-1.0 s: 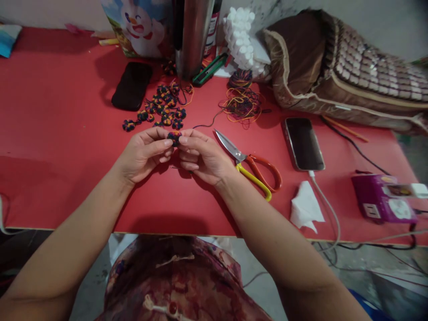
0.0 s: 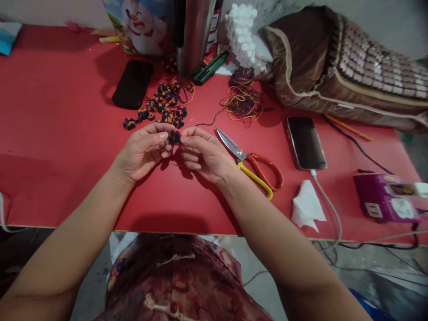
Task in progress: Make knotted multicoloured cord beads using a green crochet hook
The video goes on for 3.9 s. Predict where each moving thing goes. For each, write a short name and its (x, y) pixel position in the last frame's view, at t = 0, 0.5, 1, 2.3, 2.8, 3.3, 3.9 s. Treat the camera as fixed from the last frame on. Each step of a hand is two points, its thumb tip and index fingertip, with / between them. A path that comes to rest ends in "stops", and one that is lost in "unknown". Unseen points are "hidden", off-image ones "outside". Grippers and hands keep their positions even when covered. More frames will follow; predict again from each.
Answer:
dark multicoloured knotted cord bead: (174, 137) (176, 144) (177, 149) (173, 139) (173, 139) (174, 144) (174, 137)
long multicoloured cord strand: (198, 125) (198, 125) (198, 125) (182, 139) (183, 139) (180, 140) (182, 135)
left hand: (174, 138)/(172, 130) (179, 155)/(174, 143) (178, 157)/(173, 145) (181, 149)/(179, 130) (176, 142)/(173, 133) (178, 140)/(174, 130) (183, 147)/(175, 134)
right hand: (177, 139)/(186, 139) (177, 145)/(185, 141) (175, 145)/(184, 144) (182, 134)/(181, 134) (186, 134)/(179, 132) (177, 138)/(174, 142) (182, 135)/(178, 138)

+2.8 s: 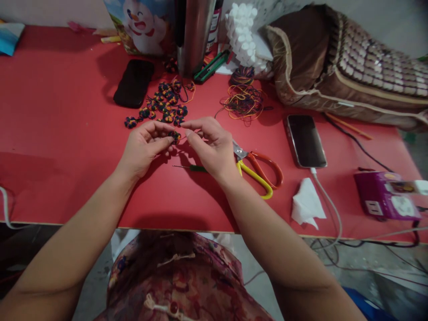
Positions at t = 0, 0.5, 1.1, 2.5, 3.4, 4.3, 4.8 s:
dark multicoloured knotted cord bead: (174, 137) (175, 142) (175, 135) (167, 148) (172, 140) (171, 137) (171, 136)
long multicoloured cord strand: (184, 137) (180, 137) (182, 132) (174, 141) (183, 141) (189, 135) (189, 132)
left hand: (177, 140)/(174, 131) (178, 138)/(175, 128) (184, 145)/(176, 132) (176, 125)/(184, 134) (182, 145)/(176, 133) (180, 143)/(174, 135) (181, 141)/(174, 132)
right hand: (187, 132)/(180, 131) (178, 136)/(174, 141) (183, 133)/(178, 136) (174, 143)/(170, 146) (188, 134)/(185, 141) (253, 173)/(245, 157) (254, 178)/(257, 157)

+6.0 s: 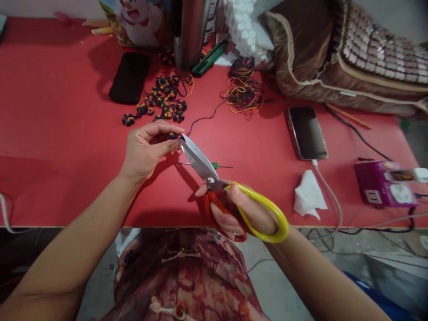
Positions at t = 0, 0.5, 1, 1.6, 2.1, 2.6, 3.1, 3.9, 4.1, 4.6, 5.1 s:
dark multicoloured knotted cord bead: (175, 137) (174, 137) (174, 138) (172, 133) (179, 141) (181, 142) (181, 143) (178, 136) (174, 137) (185, 128) (189, 119)
scissors with yellow and red handles: (219, 188) (216, 189) (214, 190) (233, 186) (223, 184) (223, 185) (224, 186) (245, 155) (250, 150) (256, 148) (256, 148)
long multicoloured cord strand: (191, 128) (223, 106) stops
left hand: (192, 141)/(181, 131) (190, 143)/(180, 131) (190, 141)/(179, 131) (186, 139)/(176, 130) (191, 151)/(182, 137) (193, 150)/(182, 138) (193, 153)/(183, 139) (182, 132)/(180, 130) (179, 124)/(173, 134) (195, 109)/(181, 120) (195, 116)/(183, 124)
right hand: (227, 181)/(194, 196) (220, 182)/(192, 198) (218, 185)/(192, 199) (242, 196)/(207, 187) (218, 194)/(203, 186) (211, 196)/(204, 185) (215, 196)/(204, 185) (234, 163)/(244, 154) (253, 158)/(255, 149) (181, 129)/(189, 116) (189, 118)/(194, 117)

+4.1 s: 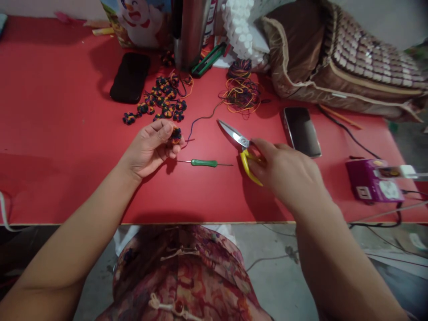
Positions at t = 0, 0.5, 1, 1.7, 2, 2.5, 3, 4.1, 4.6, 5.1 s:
dark multicoloured knotted cord bead: (175, 135) (184, 127) (187, 118) (190, 121) (189, 122) (189, 124) (189, 125) (190, 123) (188, 125) (165, 128)
left hand: (180, 121)/(173, 131) (195, 107)/(181, 118) (195, 114)/(183, 122) (197, 116)/(182, 125) (195, 118)/(182, 125) (197, 118)/(186, 124) (197, 120)/(190, 125) (193, 123)/(185, 124) (192, 123)/(182, 124) (169, 124)/(169, 121)
right hand: (250, 156)/(252, 148) (182, 126)/(189, 114) (189, 115)/(194, 115) (193, 114)/(195, 117) (188, 127)/(191, 112) (188, 129)/(189, 112) (189, 122)/(191, 111) (188, 116)/(191, 110) (189, 118)/(190, 114) (200, 111)/(204, 109)

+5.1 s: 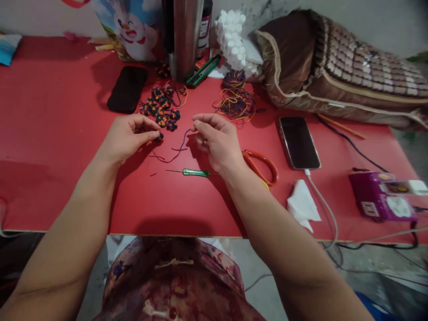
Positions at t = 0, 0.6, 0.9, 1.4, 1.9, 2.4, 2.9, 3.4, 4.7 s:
long multicoloured cord strand: (185, 136) (185, 136) (185, 136) (185, 136) (185, 136) (185, 136) (179, 141) (160, 162) (164, 164)
left hand: (162, 134)/(161, 131) (151, 178)/(147, 173) (152, 173)/(149, 180) (160, 164)/(158, 169) (160, 166)/(154, 174) (147, 162)/(155, 154) (152, 181)/(153, 186) (160, 140)/(164, 132) (163, 137)/(170, 129)
right hand: (191, 121)/(195, 120) (186, 152)/(184, 149) (190, 147)/(185, 150) (155, 163)/(154, 162) (157, 161)/(167, 167) (277, 253)/(261, 251) (169, 195)/(173, 199) (176, 131)/(169, 131) (165, 138)/(167, 138)

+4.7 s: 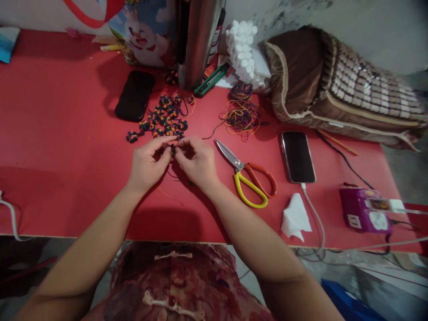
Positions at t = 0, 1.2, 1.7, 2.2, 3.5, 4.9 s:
left hand: (171, 148)/(178, 140) (173, 143)/(171, 149) (172, 147)/(172, 147) (172, 144)/(174, 139) (168, 146)/(166, 132) (173, 148)/(169, 138)
right hand: (174, 149)/(175, 149) (175, 143)/(180, 143) (176, 150)/(180, 143) (174, 145)/(176, 141) stops

